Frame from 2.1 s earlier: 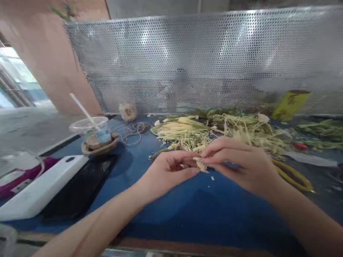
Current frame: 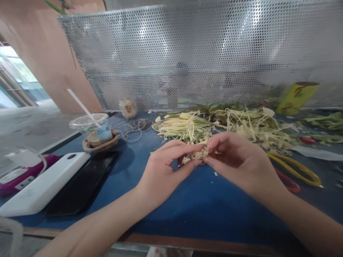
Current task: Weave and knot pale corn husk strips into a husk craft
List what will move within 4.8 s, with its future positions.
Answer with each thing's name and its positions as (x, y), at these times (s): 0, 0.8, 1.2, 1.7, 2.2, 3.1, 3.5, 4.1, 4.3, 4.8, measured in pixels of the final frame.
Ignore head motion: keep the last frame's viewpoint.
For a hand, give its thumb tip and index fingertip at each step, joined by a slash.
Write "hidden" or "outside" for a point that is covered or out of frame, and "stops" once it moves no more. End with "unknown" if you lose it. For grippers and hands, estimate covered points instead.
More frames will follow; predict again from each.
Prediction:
small pale woven corn husk piece: (200, 154) (202, 155) (201, 156) (205, 163) (206, 158) (207, 161) (205, 160) (209, 174) (208, 170) (213, 173)
left hand: (198, 162)/(203, 147) (196, 163)/(196, 154) (192, 159)/(191, 156) (200, 167)/(200, 146) (197, 165)/(207, 157) (205, 173)/(204, 157) (206, 171)/(210, 163) (202, 175)/(201, 177) (202, 175)/(200, 176) (210, 186)/(209, 178)
right hand: (207, 160)/(211, 152) (210, 159)/(211, 149) (211, 158)/(202, 153) (211, 160)/(208, 161) (212, 160)/(214, 152) (211, 161)/(209, 139) (215, 161)/(208, 164) (217, 172)/(212, 181) (216, 169)/(209, 164) (220, 174)/(214, 181)

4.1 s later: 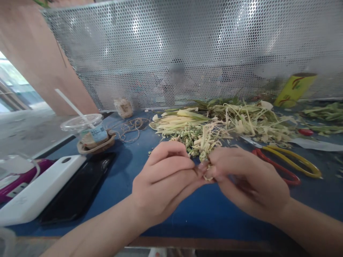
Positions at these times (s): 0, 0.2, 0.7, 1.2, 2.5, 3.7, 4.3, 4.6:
small pale woven corn husk piece: (208, 173) (208, 169) (212, 172) (209, 163) (207, 157) (204, 157) (205, 162) (202, 160)
left hand: (202, 174)/(200, 177) (201, 174)/(199, 175) (210, 186)/(209, 178) (205, 171)/(213, 174) (196, 158)/(207, 159) (198, 162)/(194, 155) (202, 165)/(199, 163) (194, 160)/(197, 160)
right hand: (218, 171)/(212, 182) (215, 167)/(209, 164) (220, 172)/(215, 181) (216, 165)/(209, 164) (216, 158)/(199, 147) (215, 159)/(202, 154) (215, 164)/(207, 164) (213, 164)/(205, 167)

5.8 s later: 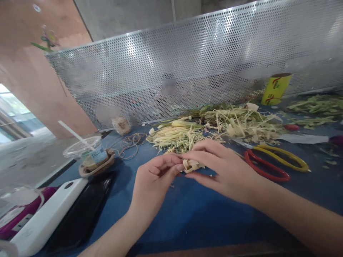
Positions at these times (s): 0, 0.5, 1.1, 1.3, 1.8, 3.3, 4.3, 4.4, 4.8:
small pale woven corn husk piece: (190, 166) (188, 164) (188, 162) (186, 163) (186, 163) (191, 166) (198, 184) (200, 187) (196, 182)
left hand: (184, 164)/(183, 166) (177, 164)/(179, 164) (183, 163)/(184, 162) (181, 163)/(183, 158) (179, 167)/(184, 163) (181, 177)/(182, 187) (183, 180)/(187, 144) (186, 183)/(184, 141) (180, 175)/(177, 147)
right hand: (192, 172)/(185, 161) (194, 171)/(184, 152) (195, 163)/(190, 160) (195, 161)/(184, 156) (192, 161)/(184, 160) (189, 170)/(186, 168) (198, 193)/(204, 191) (198, 199)/(201, 195) (193, 193)/(194, 192)

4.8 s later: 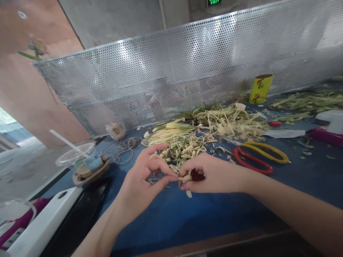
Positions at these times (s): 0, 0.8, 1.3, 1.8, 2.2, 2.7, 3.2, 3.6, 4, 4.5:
small pale woven corn husk piece: (186, 180) (179, 174) (184, 166) (183, 168) (174, 164) (173, 169) (178, 167) (181, 165) (176, 160) (178, 165)
left hand: (171, 175)/(168, 149) (173, 166)/(162, 163) (184, 171)/(181, 189) (181, 171)/(183, 186) (165, 159)/(169, 180) (163, 159)/(165, 184) (175, 165)/(177, 178) (177, 166)/(177, 186) (174, 163)/(168, 151) (175, 169)/(180, 160)
right hand: (184, 190)/(185, 190) (181, 175)/(184, 183) (180, 173)/(182, 170) (181, 176)/(179, 165) (177, 173)/(180, 165) (172, 179)/(181, 184) (182, 156)/(192, 172) (186, 148)/(194, 166) (181, 161)/(185, 171) (181, 163)/(190, 176)

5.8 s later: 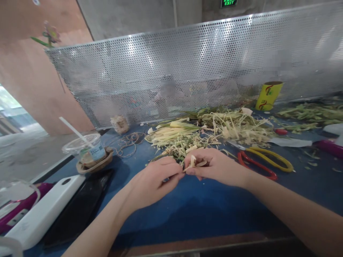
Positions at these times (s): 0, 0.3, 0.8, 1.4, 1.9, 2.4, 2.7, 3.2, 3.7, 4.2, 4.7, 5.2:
small pale woven corn husk piece: (192, 163) (193, 153) (190, 158) (189, 162) (188, 162) (186, 171) (189, 169) (181, 167) (185, 169) (185, 164) (191, 167) (194, 170)
left hand: (182, 175)/(181, 186) (185, 172)/(178, 178) (192, 167)/(184, 192) (188, 172)/(186, 190) (191, 170)/(190, 157) (197, 174)/(194, 169) (197, 174)/(195, 172) (192, 174)/(188, 166) (189, 173)/(188, 175) (182, 163)/(188, 146) (183, 169)/(181, 173) (185, 174)/(176, 192)
right hand: (187, 173)/(191, 175) (190, 158)/(190, 160) (186, 159)/(189, 161) (191, 152)/(179, 150) (191, 149)/(183, 130) (190, 161)/(173, 149) (194, 152)/(176, 145) (186, 180)/(195, 176) (195, 182)/(213, 186) (189, 179)/(179, 156) (184, 175)/(184, 174) (192, 178)/(192, 181)

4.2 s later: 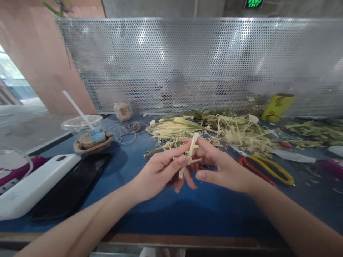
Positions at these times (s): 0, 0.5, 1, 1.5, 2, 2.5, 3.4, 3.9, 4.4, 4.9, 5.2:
small pale woven corn husk piece: (189, 158) (192, 163) (197, 166) (192, 161) (190, 159) (191, 159) (185, 154) (185, 156) (184, 152) (185, 152) (182, 154)
left hand: (186, 157)/(193, 141) (185, 163)/(181, 167) (188, 168)/(176, 185) (198, 178)/(187, 191) (191, 170)/(177, 198) (190, 171)/(178, 195) (186, 155)/(188, 154) (190, 166)/(180, 152) (183, 148)/(177, 149) (184, 156)/(179, 135) (186, 158)/(174, 133)
right hand: (192, 174)/(183, 150) (185, 170)/(184, 169) (193, 174)/(192, 177) (185, 168)/(187, 164) (183, 160)/(182, 163) (193, 147)/(183, 158) (192, 154)/(180, 154) (194, 161)/(190, 160) (191, 161)/(192, 169) (186, 161)/(189, 171) (184, 165)/(185, 174)

